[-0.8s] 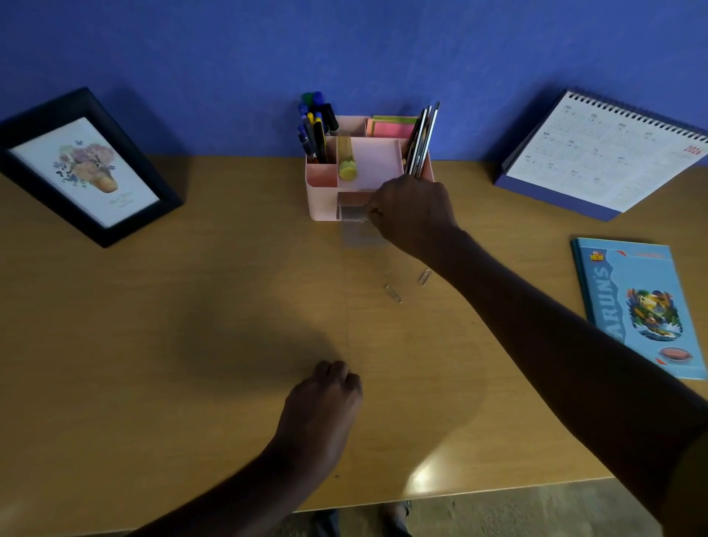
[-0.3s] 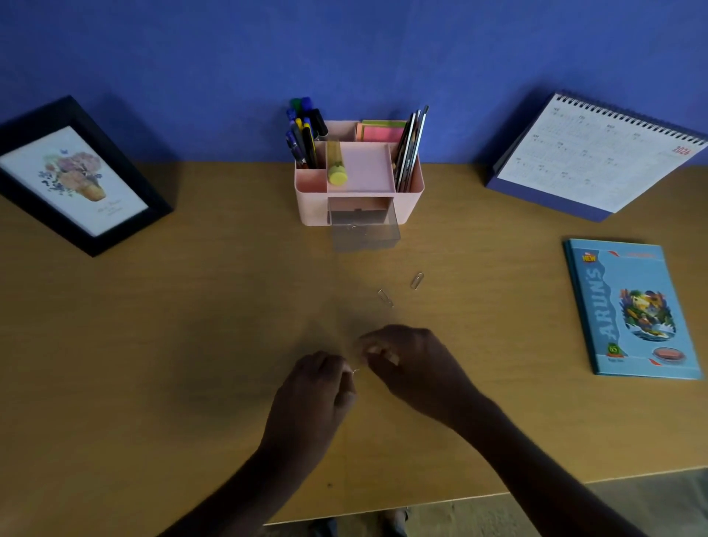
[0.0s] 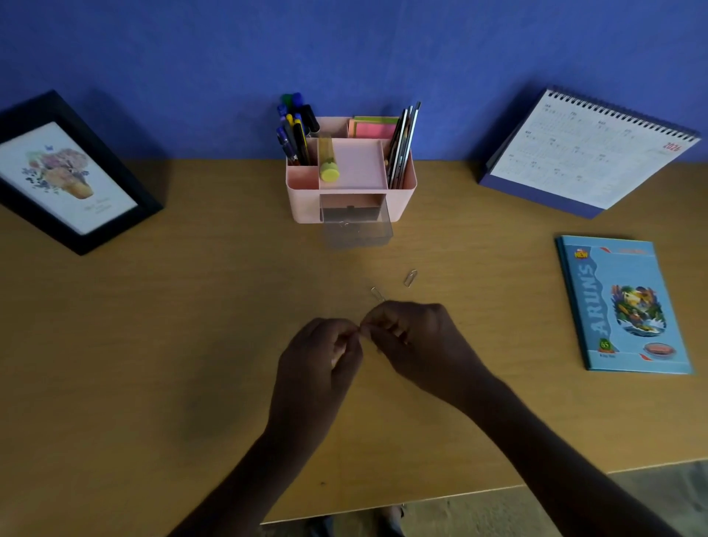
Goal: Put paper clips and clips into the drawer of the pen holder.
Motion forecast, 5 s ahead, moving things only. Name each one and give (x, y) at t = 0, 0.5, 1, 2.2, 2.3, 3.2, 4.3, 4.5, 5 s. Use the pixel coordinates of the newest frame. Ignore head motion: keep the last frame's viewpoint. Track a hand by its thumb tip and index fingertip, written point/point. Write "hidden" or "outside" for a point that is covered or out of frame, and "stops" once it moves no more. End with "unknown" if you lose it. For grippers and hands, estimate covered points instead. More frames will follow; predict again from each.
silver paper clip: (361, 331) (366, 216) (352, 232) hidden hidden hidden hidden hidden hidden
silver paper clip: (377, 293) (377, 293) (383, 299) (391, 290) (399, 275) hidden hidden hidden hidden
silver paper clip: (410, 277) (410, 277) (410, 277) (410, 277) (410, 277) (410, 277) hidden hidden (353, 225)
left hand: (354, 338)/(357, 334) (375, 291)/(378, 276) (380, 304)/(373, 304) (367, 289)/(364, 287) (365, 290)/(362, 284) (407, 285)/(395, 282) (396, 275)/(393, 275) (394, 273)/(391, 271) (345, 268)/(339, 256)
right hand: (370, 330)/(366, 329) (368, 205)/(369, 201) (366, 205)/(374, 203) (394, 289)/(393, 286) (402, 273)/(400, 270) (424, 213)/(421, 211) (415, 275)/(416, 268) (419, 272)/(419, 267) (356, 217)/(355, 209)

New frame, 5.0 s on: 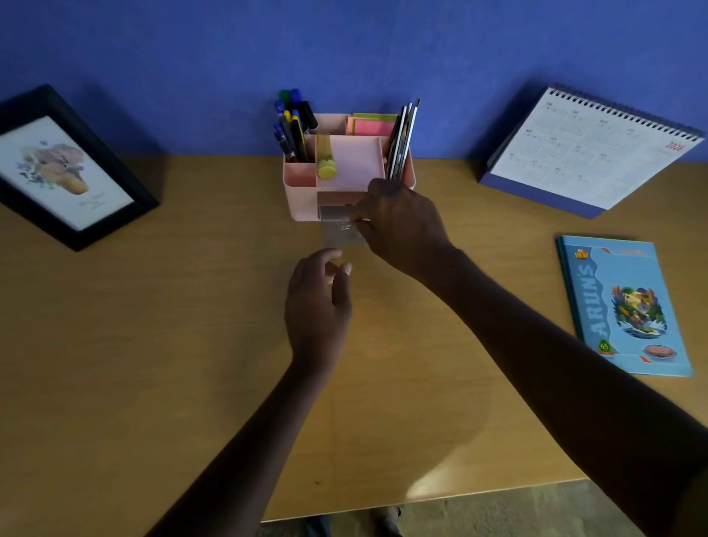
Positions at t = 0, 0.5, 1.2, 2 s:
clear plastic drawer: (346, 227) (346, 227) (350, 208) (350, 204)
left hand: (342, 266)/(336, 254) (323, 263)/(322, 239) (324, 239)/(317, 207) (336, 233)/(331, 207)
right hand: (353, 215)/(353, 207) (391, 257)/(390, 247) (370, 235)/(374, 213) (360, 228)/(368, 209)

